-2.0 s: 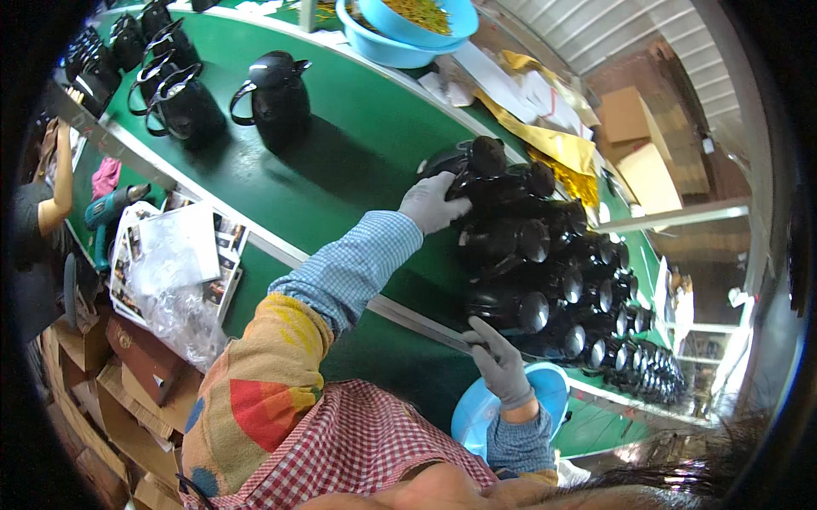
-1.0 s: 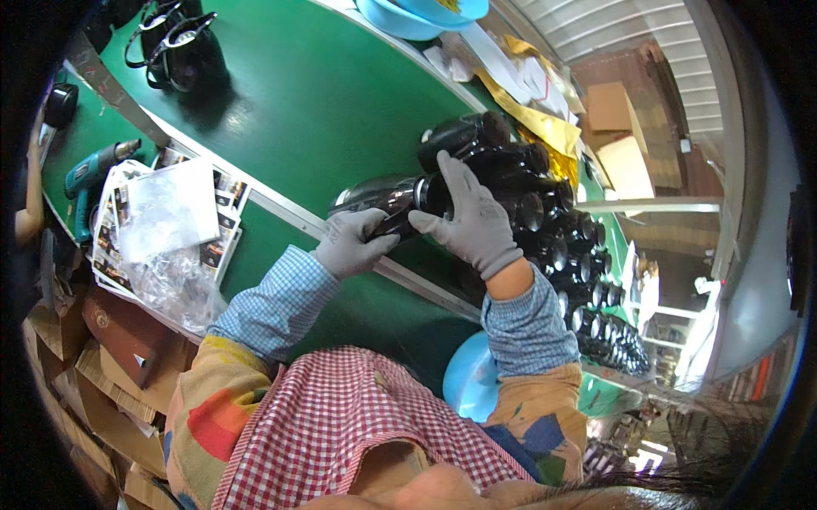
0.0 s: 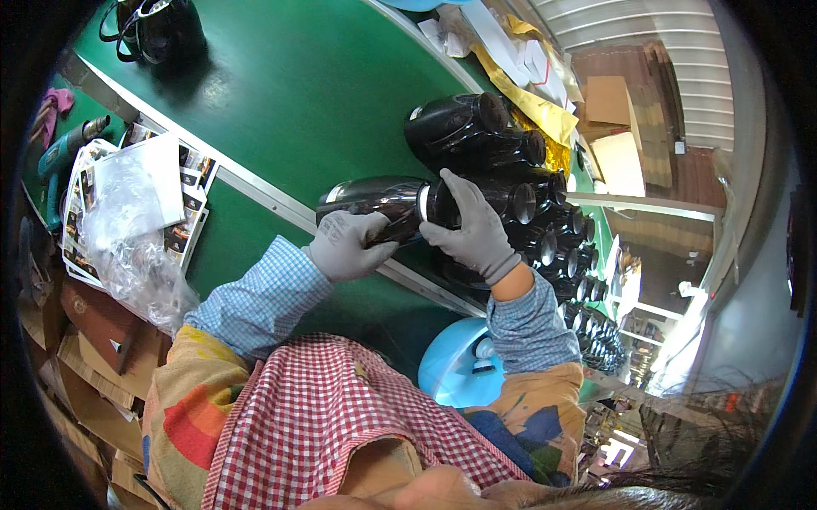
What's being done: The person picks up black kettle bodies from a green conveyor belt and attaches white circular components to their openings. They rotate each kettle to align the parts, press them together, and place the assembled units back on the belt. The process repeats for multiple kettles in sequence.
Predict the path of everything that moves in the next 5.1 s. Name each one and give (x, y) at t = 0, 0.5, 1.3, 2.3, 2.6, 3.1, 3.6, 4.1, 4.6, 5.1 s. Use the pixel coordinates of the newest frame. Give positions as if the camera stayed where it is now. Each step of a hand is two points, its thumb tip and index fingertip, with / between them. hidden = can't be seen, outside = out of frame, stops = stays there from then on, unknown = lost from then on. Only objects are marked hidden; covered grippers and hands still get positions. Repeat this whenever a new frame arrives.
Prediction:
black kettle: (379, 207) (381, 208) (390, 212) (405, 218) (436, 193) stops
black and white kettle lid: (439, 204) (429, 214) (444, 215) (462, 233) (469, 193) (481, 196) stops
black and white kettle lid: hidden (485, 366) (485, 366) (485, 366) (485, 366) (476, 353) (462, 349) (349, 337) (349, 326) (364, 355)
black and white kettle lid: (485, 348) (485, 348) (485, 348) (485, 348) (485, 348) (475, 338) (461, 358) (167, 1) outside outside
left hand: (392, 248)/(391, 234) (365, 225)/(362, 213) (393, 243)/(384, 232) (414, 252)/(412, 238) (398, 213)/(400, 205) (339, 241)/(340, 210) (415, 378)/(458, 324) (177, 8)/outside unknown
right hand: (424, 229)/(447, 171) (432, 245)/(412, 195) (455, 230)/(467, 175) (461, 233)/(464, 210) (549, 341)/(547, 328) (468, 333)/(488, 342) (481, 374)/(469, 323) (353, 348)/(359, 295) (354, 333)/(365, 287) (369, 368)/(361, 315)

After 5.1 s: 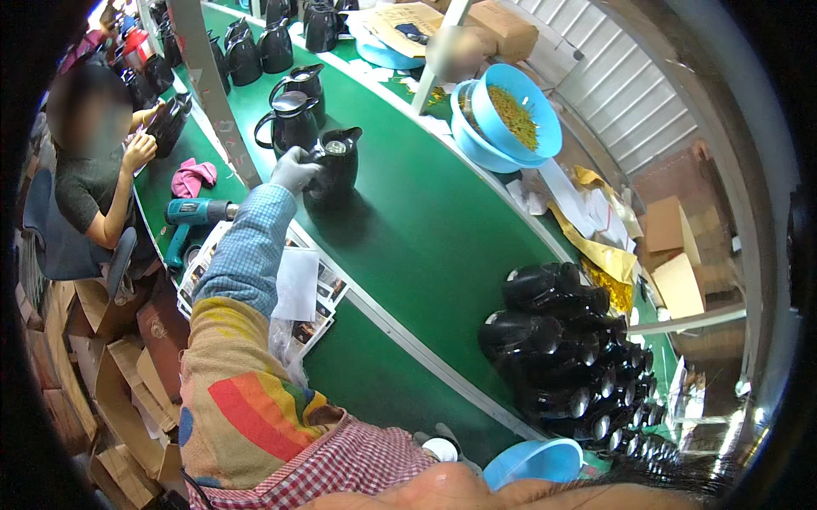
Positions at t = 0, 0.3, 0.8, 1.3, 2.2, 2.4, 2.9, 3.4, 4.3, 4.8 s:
black kettle: (331, 171) (372, 223) (429, 400) (423, 397) (420, 394) (418, 392) (420, 391) (420, 393) (498, 284) (507, 278)
black and white kettle lid: (440, 451) (469, 438) (472, 419) (468, 415) (467, 415) (467, 406) (467, 404) (464, 410) (521, 278) (534, 266)
left hand: (317, 168)/(309, 163) (378, 243)/(373, 242) (425, 429)/(420, 417) (432, 428)/(420, 421) (437, 429)/(428, 420) (441, 427)/(431, 417) (442, 425)/(431, 416) (439, 428)/(429, 419) (488, 305)/(490, 295) (455, 234)/(446, 210)
right hand: (442, 462)/(442, 424) (463, 453)/(481, 412) (449, 440)/(481, 388) (448, 435)/(459, 393) (461, 438)/(459, 399) (449, 429)/(474, 380) (474, 408)/(492, 374) (464, 425)/(475, 377) (492, 430)/(494, 413) (483, 436)/(483, 418)

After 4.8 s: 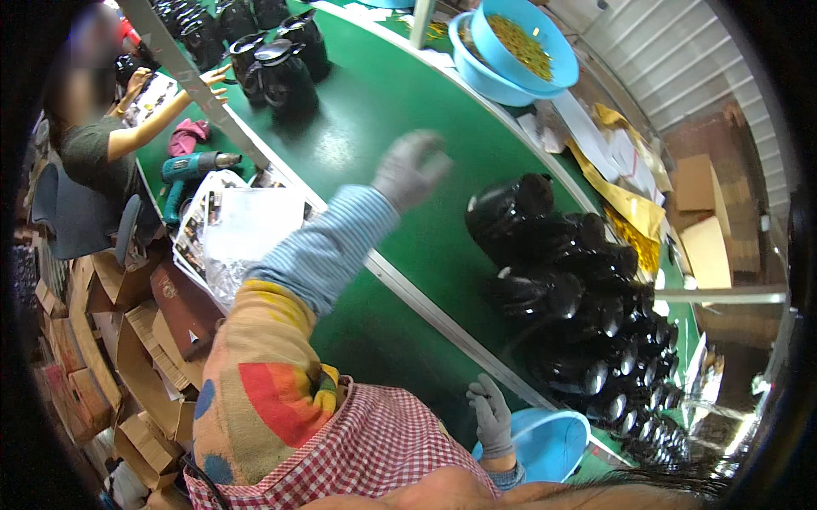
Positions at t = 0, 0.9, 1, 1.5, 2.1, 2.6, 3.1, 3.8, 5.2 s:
black kettle: (287, 84) (354, 119) (382, 183) (418, 353) (421, 349) (421, 349) (419, 349) (420, 351) (488, 284)
black and white kettle lid: (274, 52) (363, 94) (400, 167) (450, 391) (461, 380) (464, 376) (454, 380) (460, 376) (509, 289)
left hand: (445, 164)/(435, 138) (351, 142)/(352, 133) (372, 209)/(374, 202) (423, 393)/(422, 378) (430, 393)/(426, 376) (430, 390)/(428, 374) (431, 393)/(426, 377) (431, 393)/(422, 377) (464, 287)/(458, 281)
right hand: (479, 398)/(482, 377) (453, 357)/(464, 326) (447, 338)/(469, 295) (453, 402)/(470, 343) (448, 391)/(488, 336) (467, 390)/(501, 332) (462, 397)/(470, 343) (473, 390)/(497, 340) (468, 437)/(486, 416)

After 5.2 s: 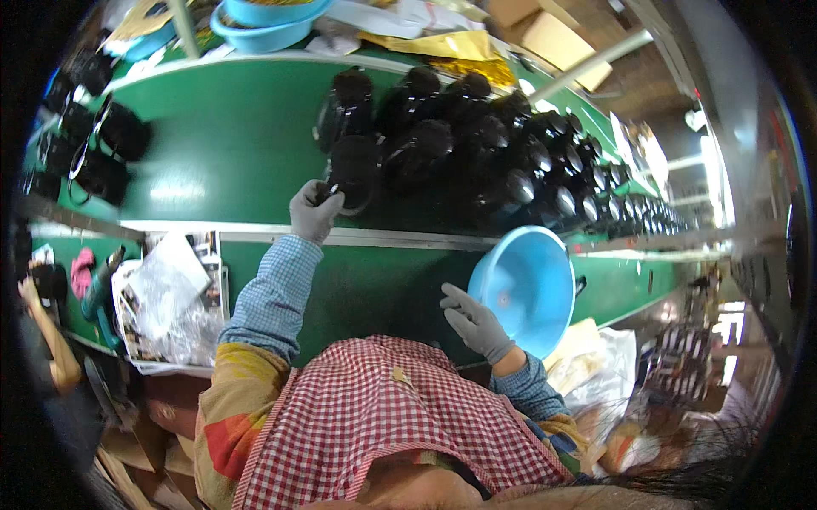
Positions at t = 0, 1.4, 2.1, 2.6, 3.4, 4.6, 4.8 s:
black kettle: (354, 176) (379, 188) (379, 188) (379, 188) hidden hidden hidden
black and white kettle lid: (355, 158) (410, 181) (410, 181) (410, 181) hidden hidden hidden
plastic-lined cardboard box: (581, 370) (547, 430) (532, 456) (515, 426) (507, 407) (502, 415) (502, 415)
left hand: (339, 194)/(332, 194) (479, 434)/(485, 422) (468, 480)/(497, 472) (430, 480)/(445, 476) (427, 487)/(438, 478) (619, 389)/(620, 382) (611, 347)/(609, 339)
right hand: (447, 312)/(449, 285) (440, 461)/(447, 450) (448, 505)/(463, 501) outside outside/(474, 508) (575, 432)/(573, 428) (587, 402)/(585, 398)

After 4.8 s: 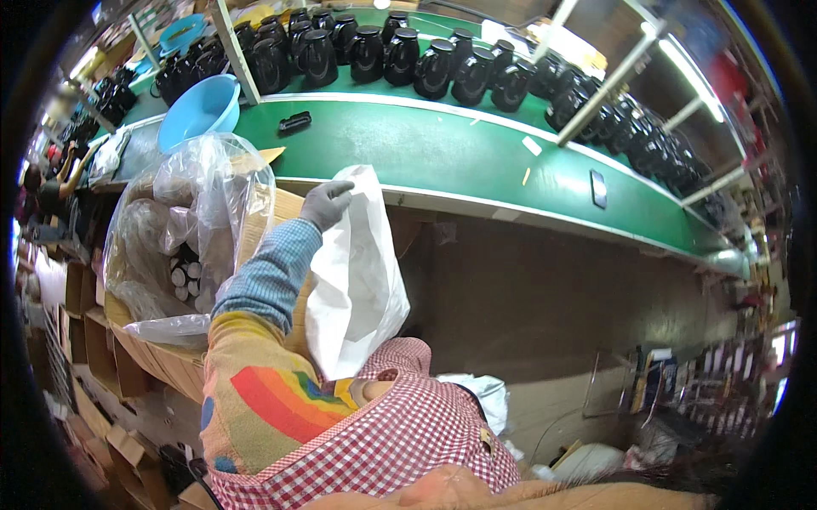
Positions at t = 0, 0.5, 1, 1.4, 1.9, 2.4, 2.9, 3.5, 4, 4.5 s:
white woven sack: (355, 274) (395, 180) (395, 180) (395, 180) (386, 279) (533, 274) (629, 255) (661, 258) (683, 258) (696, 252)
small black phone: (295, 122) (295, 122) (323, 124) (510, 184) (609, 284) (664, 336) (695, 316) (705, 280) (693, 239) (696, 237)
left hand: (347, 197)/(349, 187) (313, 149)/(300, 138) (339, 133)/(336, 130) (530, 218)/(530, 211) (381, 302)/(361, 298) (520, 266)/(506, 263) (614, 257)/(606, 252) (646, 258)/(640, 254) (668, 254)/(660, 257) (686, 259)/(682, 264)
right hand: (461, 398)/(463, 391) (526, 325)/(525, 322) (560, 232)/(556, 236) (513, 197)/(500, 189) (605, 300)/(589, 287) (659, 338)/(655, 330) (692, 319)/(689, 315) (702, 282)/(699, 280) (689, 238)/(686, 234) (690, 177)/(688, 160)

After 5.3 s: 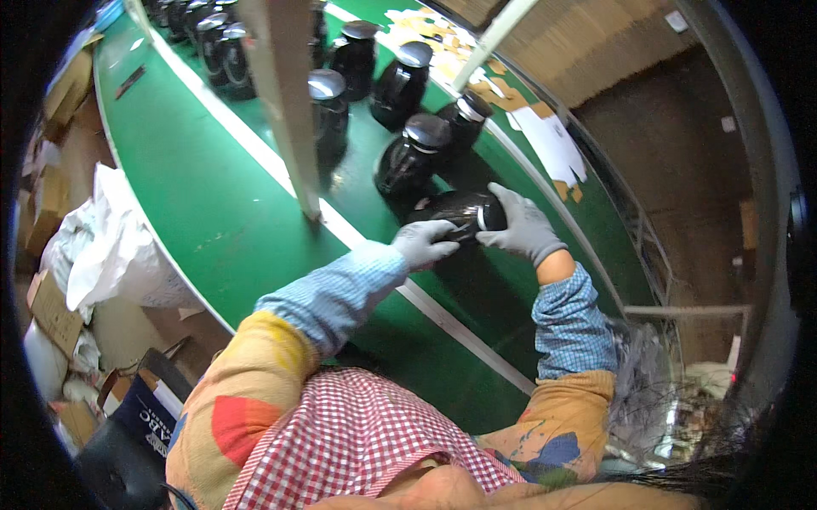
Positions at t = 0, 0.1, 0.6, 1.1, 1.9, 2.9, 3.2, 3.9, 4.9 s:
black kettle: (451, 215) (446, 228) (443, 238) (448, 239) (435, 240) (435, 250) stops
black and white kettle lid: (492, 217) (488, 223) (486, 230) (489, 234) (461, 229) (463, 243) (463, 243) (463, 243) (462, 251)
black and white kettle lid: (428, 131) (428, 131) (428, 131) (428, 131) (428, 131) (443, 146) (444, 144) (446, 148) (443, 155)
left hand: (455, 249)/(453, 231) (444, 261)/(444, 244) (449, 264)/(448, 251) (453, 262)/(453, 251) (416, 262)/(418, 246) (419, 189)/(418, 189) (419, 189)/(417, 190) (419, 191)/(416, 193) (415, 271)/(419, 237)
right hand: (481, 239)/(495, 184) (479, 247)/(487, 189) (470, 254)/(485, 207) (495, 221)/(504, 193) (467, 195)/(486, 176) (441, 169)/(419, 127) (419, 140)/(454, 123) (431, 169)/(433, 124) (476, 121)/(487, 93)

